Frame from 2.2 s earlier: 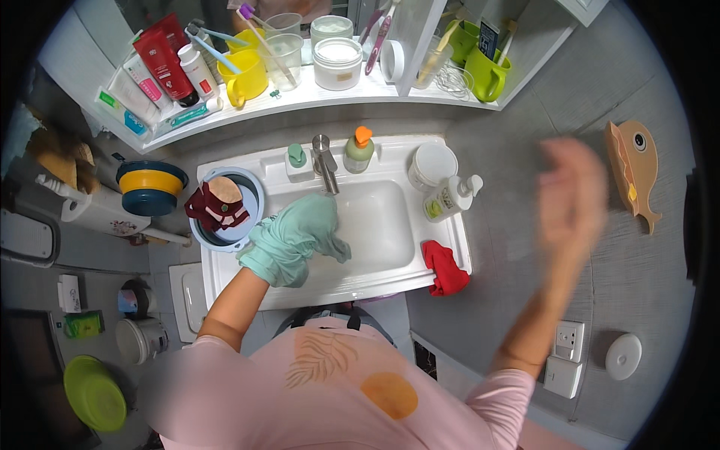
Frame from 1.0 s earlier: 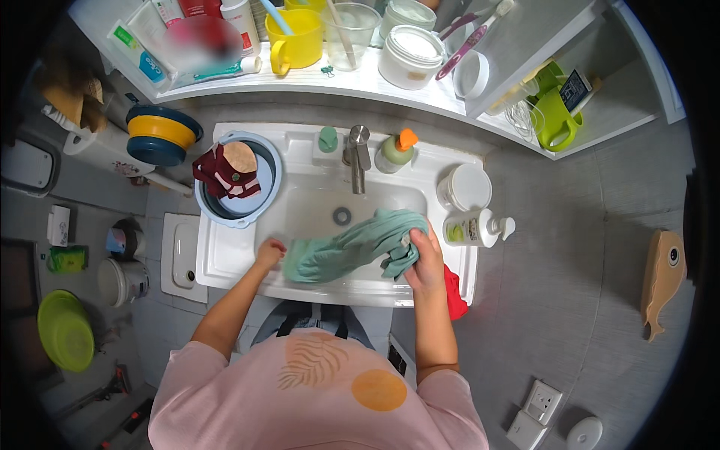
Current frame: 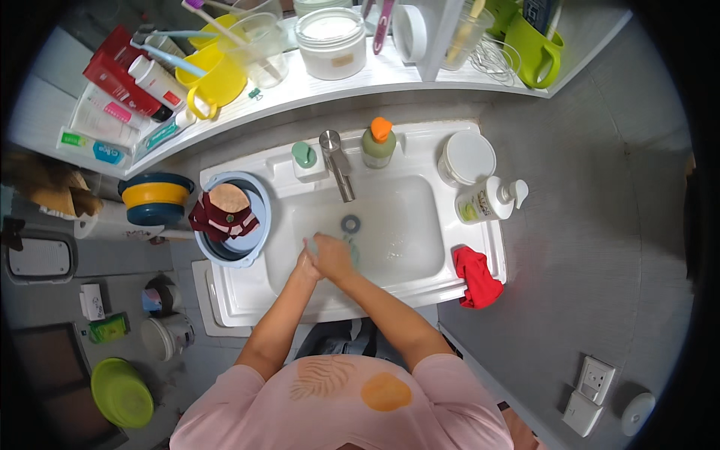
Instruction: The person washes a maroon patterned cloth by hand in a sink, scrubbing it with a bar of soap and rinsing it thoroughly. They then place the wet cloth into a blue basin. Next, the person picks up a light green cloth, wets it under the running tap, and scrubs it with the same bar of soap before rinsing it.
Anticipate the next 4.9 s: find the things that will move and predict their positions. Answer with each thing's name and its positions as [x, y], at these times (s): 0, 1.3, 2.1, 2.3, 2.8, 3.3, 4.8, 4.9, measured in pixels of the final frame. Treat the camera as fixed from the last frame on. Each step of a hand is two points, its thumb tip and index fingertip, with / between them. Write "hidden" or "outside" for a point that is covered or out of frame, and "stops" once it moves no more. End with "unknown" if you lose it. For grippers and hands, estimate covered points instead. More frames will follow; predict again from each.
light green cloth: [349, 254] [328, 264] [338, 255] [329, 258] [336, 247] [350, 249] stops
left hand: [319, 240]/[323, 239] [331, 270]/[325, 262] [309, 249]/[298, 246] [318, 251]/[310, 248] [319, 239]/[322, 238] [310, 231]/[316, 232] [319, 232]/[323, 237] [321, 231]/[325, 235]
right hand: [308, 245]/[317, 244] [338, 262]/[335, 241] [346, 271]/[349, 261] [345, 270]/[344, 241] [345, 236]/[347, 225] [304, 237]/[311, 244] [297, 261]/[306, 255] [302, 253]/[311, 249]

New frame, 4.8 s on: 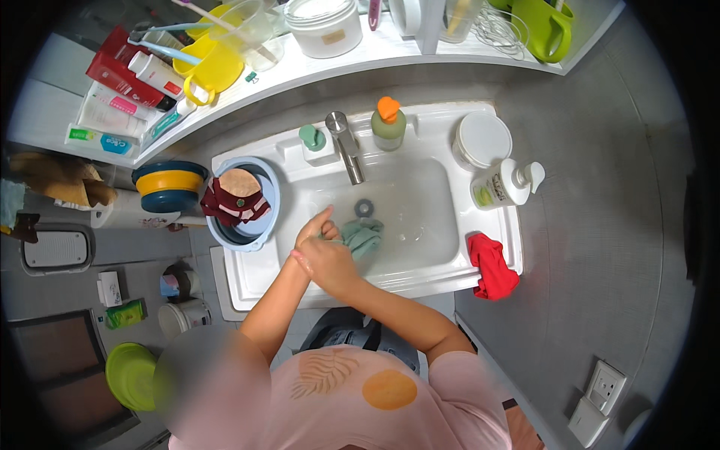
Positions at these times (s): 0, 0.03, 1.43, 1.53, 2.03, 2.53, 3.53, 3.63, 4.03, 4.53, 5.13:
light green cloth: [361, 237] [361, 237] [346, 206] [343, 209] [324, 243] [342, 232] [348, 234] [343, 232] [331, 227] [319, 229] [324, 221]
left hand: [327, 216]/[330, 221] [328, 216]/[333, 220] [317, 229]/[320, 226] [301, 218]/[310, 220] [277, 215]/[299, 215] [331, 215]/[339, 220] [336, 205]/[349, 211] [326, 202]/[342, 214] [290, 202]/[311, 221] [266, 206]/[298, 211] [288, 261]/[295, 245]
right hand: [303, 246]/[312, 240] [308, 237]/[317, 234] [364, 183]/[358, 165] [382, 178]/[377, 147] [344, 244]/[342, 230] [319, 232]/[329, 230] [340, 191]/[346, 200] [351, 188]/[348, 202] [375, 176]/[353, 195] [371, 161]/[341, 186] [363, 145]/[348, 160]

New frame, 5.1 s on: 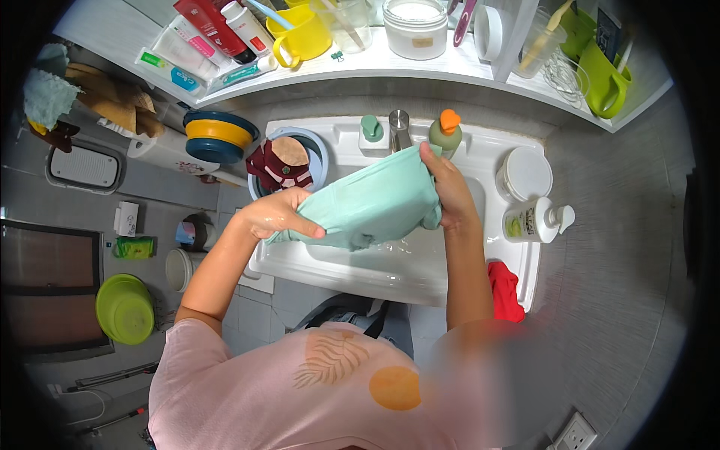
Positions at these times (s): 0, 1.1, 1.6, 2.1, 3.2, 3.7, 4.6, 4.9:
light green cloth: [369, 204] [365, 217] [381, 234] [395, 232] [376, 234] [367, 222] [389, 230] [395, 228]
left hand: [325, 231]/[334, 219] [334, 198]/[339, 204] [373, 206]/[386, 219] [369, 210]/[380, 212] [374, 205]/[386, 216] [345, 203]/[354, 210] [347, 197]/[358, 200] [353, 195]/[368, 200]
right hand: [423, 146]/[405, 156] [397, 197]/[396, 182] [389, 204]/[389, 204] [356, 211]/[363, 217] [376, 187]/[381, 201] [389, 197]/[382, 197] [330, 198]/[346, 208] [334, 196]/[349, 206]

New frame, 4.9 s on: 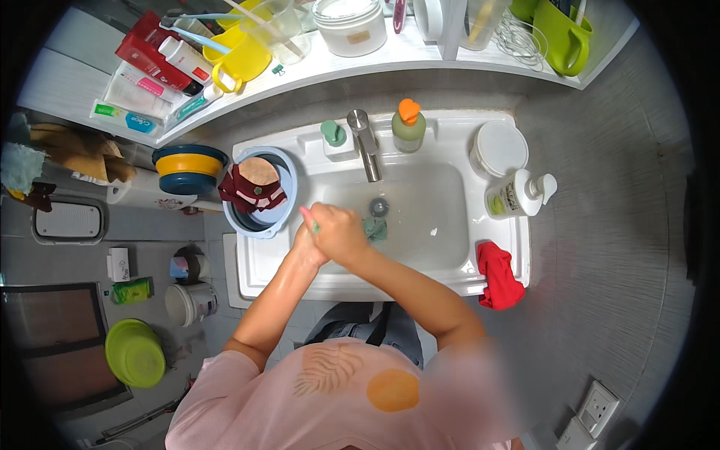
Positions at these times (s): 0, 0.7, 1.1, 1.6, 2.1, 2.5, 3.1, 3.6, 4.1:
light green cloth: [372, 229] [340, 226] [335, 236] [373, 230] [376, 219] [376, 215] [332, 227] [343, 230] [363, 222]
left hand: [324, 204]/[340, 206] [310, 231]/[322, 227] [301, 236]/[306, 233] [329, 205]/[343, 202] [332, 199]/[340, 193] [331, 197]/[349, 197] [308, 207]/[323, 205] [328, 256]/[337, 232] [328, 225]/[340, 221]
right hand: [305, 209]/[322, 216] [362, 199]/[360, 195] [354, 225]/[355, 216] [311, 216]/[320, 214] [312, 200]/[323, 204] [314, 197]/[328, 201] [344, 197]/[347, 193] [336, 212]/[342, 216] [378, 193]/[376, 185]

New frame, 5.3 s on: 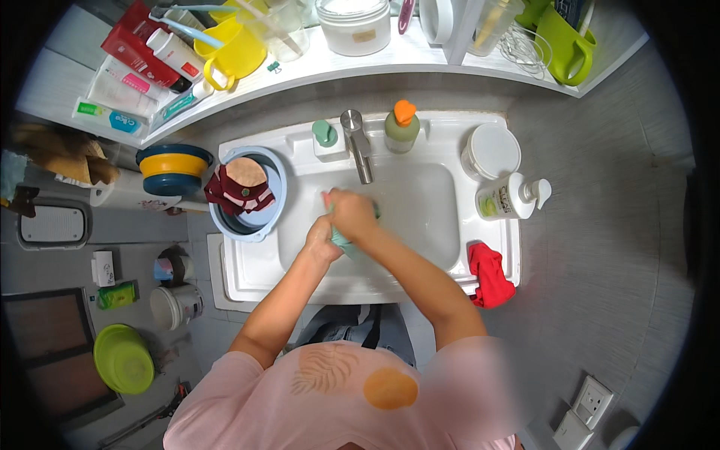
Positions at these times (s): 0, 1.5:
light green cloth: [343, 237] [313, 241]
left hand: [338, 213]/[343, 209] [286, 259]/[294, 229]
right hand: [323, 200]/[334, 207] [339, 227]/[328, 206]

